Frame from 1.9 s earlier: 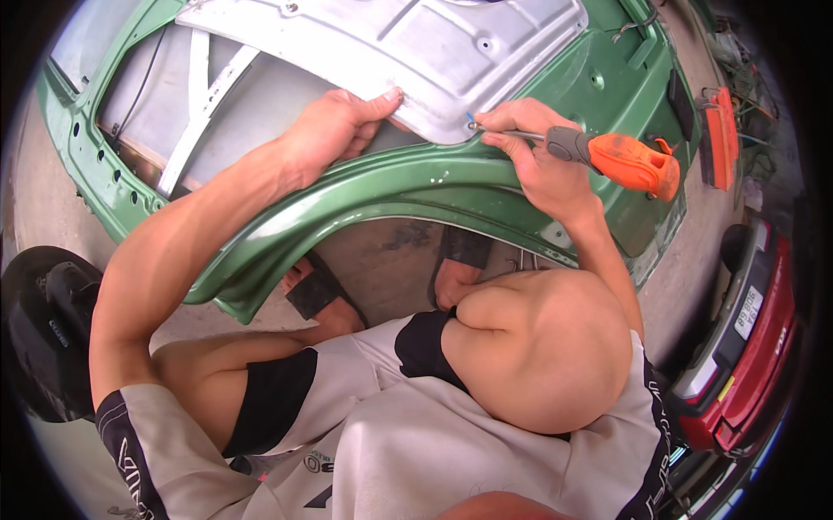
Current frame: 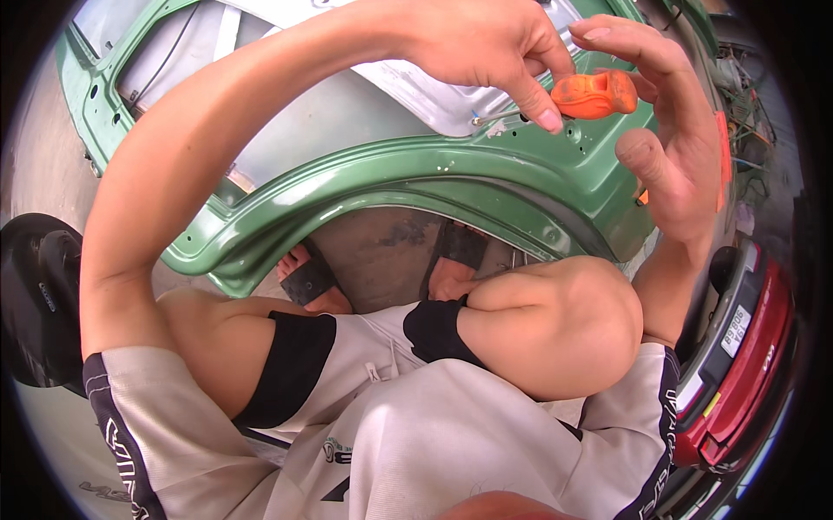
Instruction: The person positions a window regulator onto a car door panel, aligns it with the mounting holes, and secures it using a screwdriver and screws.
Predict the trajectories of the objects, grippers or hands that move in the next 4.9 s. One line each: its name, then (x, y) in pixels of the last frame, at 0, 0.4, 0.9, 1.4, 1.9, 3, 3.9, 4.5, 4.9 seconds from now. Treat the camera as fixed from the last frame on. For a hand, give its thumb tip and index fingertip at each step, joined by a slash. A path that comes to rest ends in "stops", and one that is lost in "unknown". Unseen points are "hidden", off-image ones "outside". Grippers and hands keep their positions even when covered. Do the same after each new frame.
orange and grey screwdriver: (573, 99) (563, 97) (575, 95) (584, 91) (570, 95) (563, 79) (652, 46) stops
small metal screw: hidden hidden hidden hidden hidden hidden hidden (550, 32) (570, 18)
left hand: (561, 133)/(555, 115) (553, 138)/(550, 115) (557, 144)/(559, 115) (560, 144)/(552, 117) (546, 134)/(538, 114) (550, 128)/(549, 113) (524, 24)/(520, 37) (564, 11)/(570, 28) (568, 10)/(570, 12)
right hand: (593, 109)/(610, 72) (613, 115)/(607, 69) (604, 107)/(620, 100) (587, 95)/(610, 64) (574, 96)/(597, 52) (596, 82)/(599, 55) (697, 60)/(695, 54) (696, 57)/(690, 51) (701, 61)/(697, 56)

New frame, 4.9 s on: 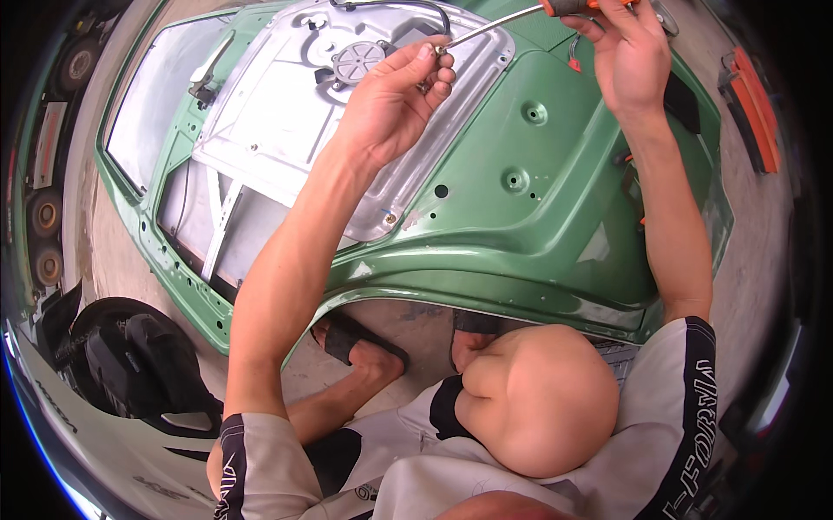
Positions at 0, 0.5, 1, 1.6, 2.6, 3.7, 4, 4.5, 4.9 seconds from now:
orange and grey screwdriver: (547, 6) (485, 15) (507, 18) (531, 31) outside (556, 4) (546, 4) (555, 2) (543, 4)
small metal screw: (440, 51) (450, 27) (464, 31) (504, 49) hidden hidden hidden hidden hidden
left hand: (423, 47)/(444, 40) (439, 29)/(461, 28) (451, 26)/(467, 29) (499, 40)/(497, 44) (529, 57)/(517, 49) (535, 60)/(528, 46) (536, 59)/(531, 48) (535, 62)/(530, 49) (531, 67)/(525, 53)

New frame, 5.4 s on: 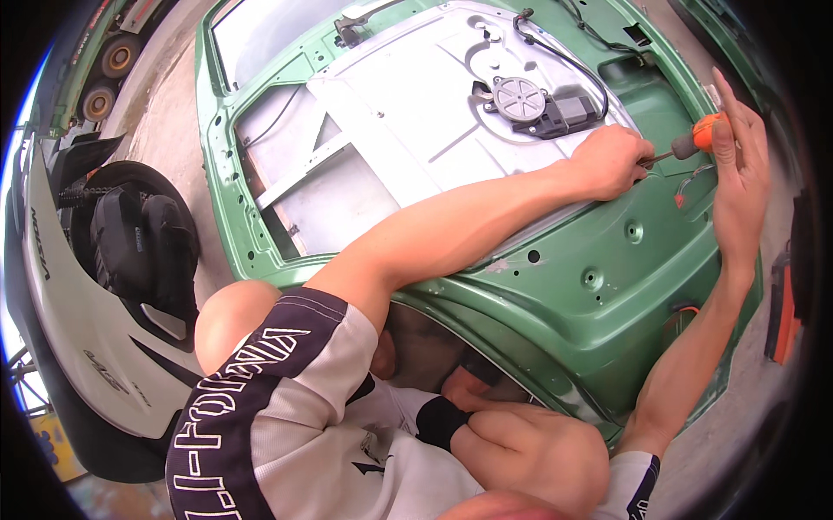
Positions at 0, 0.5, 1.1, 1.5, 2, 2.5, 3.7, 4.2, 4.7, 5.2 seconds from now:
orange and grey screwdriver: (686, 146) (683, 145) (683, 149) (687, 152) (681, 150) (687, 150) (682, 141) (695, 140) outside outside
left hand: (641, 180)/(643, 164) (638, 180)/(641, 166) (640, 180)/(641, 165) (639, 179)/(641, 165) (636, 176)/(638, 164) (636, 159)/(639, 147) outside outside outside outside
right hand: (713, 124)/(713, 82) (703, 128)/(707, 84) (698, 135)/(701, 90) (698, 137)/(708, 88) (694, 139)/(700, 86) (700, 135)/(714, 91) (677, 110)/(704, 105) (698, 109)/(716, 113) unknown

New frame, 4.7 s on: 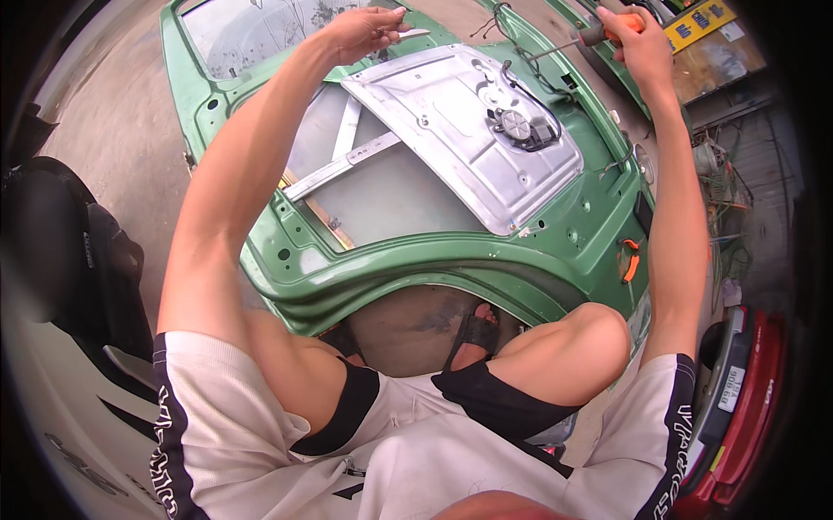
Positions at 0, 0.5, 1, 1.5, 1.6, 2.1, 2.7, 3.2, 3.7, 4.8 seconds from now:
orange and grey screwdriver: (594, 35) outside outside (443, 3) (444, 5) (499, 33) (488, 39) (445, 25) (450, 19) (464, 20)
small metal screw: hidden (398, 1) (375, 2) outside (417, 8) (455, 41) (451, 49) stops
left hand: (404, 13)/(405, 21) outside/(406, 7) outside/(382, 4) outside/(411, 6) (401, 6)/(413, 20) (443, 77)/(432, 59) (448, 78)/(429, 58) (446, 49)/(432, 43) (445, 32)/(439, 31) (457, 39)/(453, 41)
right hand: (600, 17)/(615, 27) outside outside outside (418, 12)/(411, 14) (459, 42)/(456, 43) (454, 54)/(452, 54) (442, 53)/(445, 53) outside outside

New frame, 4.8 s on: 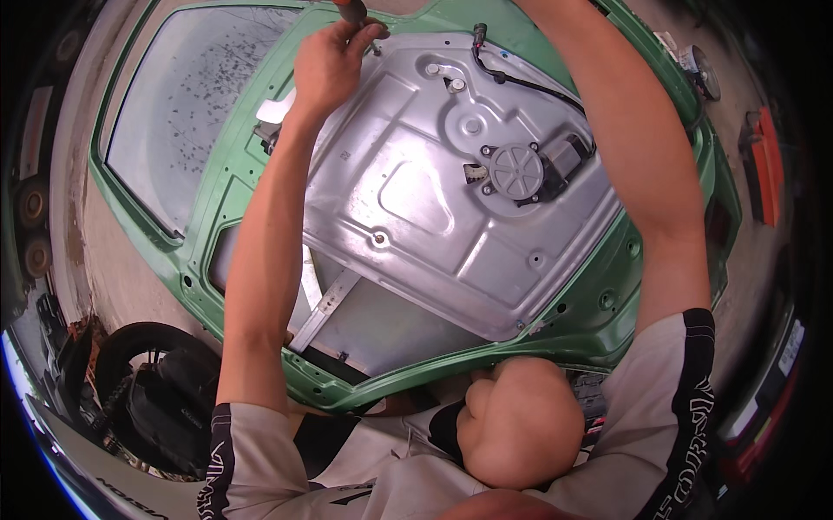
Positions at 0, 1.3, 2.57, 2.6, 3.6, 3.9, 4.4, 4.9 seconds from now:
orange and grey screwdriver: (353, 12) outside outside outside (561, 25) (541, 38) (522, 34) (521, 36)
small metal screw: hidden hidden (398, 49) (400, 48) (499, 47) (499, 55) stops
left hand: (375, 27)/(376, 25) (267, 50)/(286, 57) (374, 46)/(410, 40) (375, 44)/(414, 38) (492, 39)/(493, 45) (488, 51)/(495, 47) (487, 50)/(490, 41) (485, 54)/(506, 34)
right hand: outside (296, 0)/outside outside outside (590, 1)/outside outside outside outside

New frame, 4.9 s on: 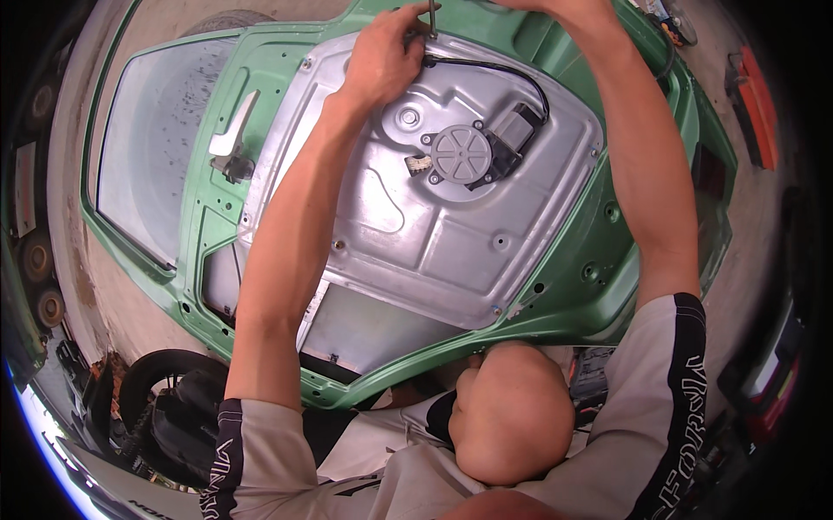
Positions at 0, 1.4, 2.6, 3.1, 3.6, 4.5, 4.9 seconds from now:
orange and grey screwdriver: (432, 13) (430, 17) outside outside outside outside outside
left hand: (420, 38)/(438, 13) (429, 42)/(437, 16) (436, 37)/(430, 8) (433, 37)/(424, 6) (442, 36)/(445, 8) (238, 169)/(249, 150) (243, 190)/(245, 171)

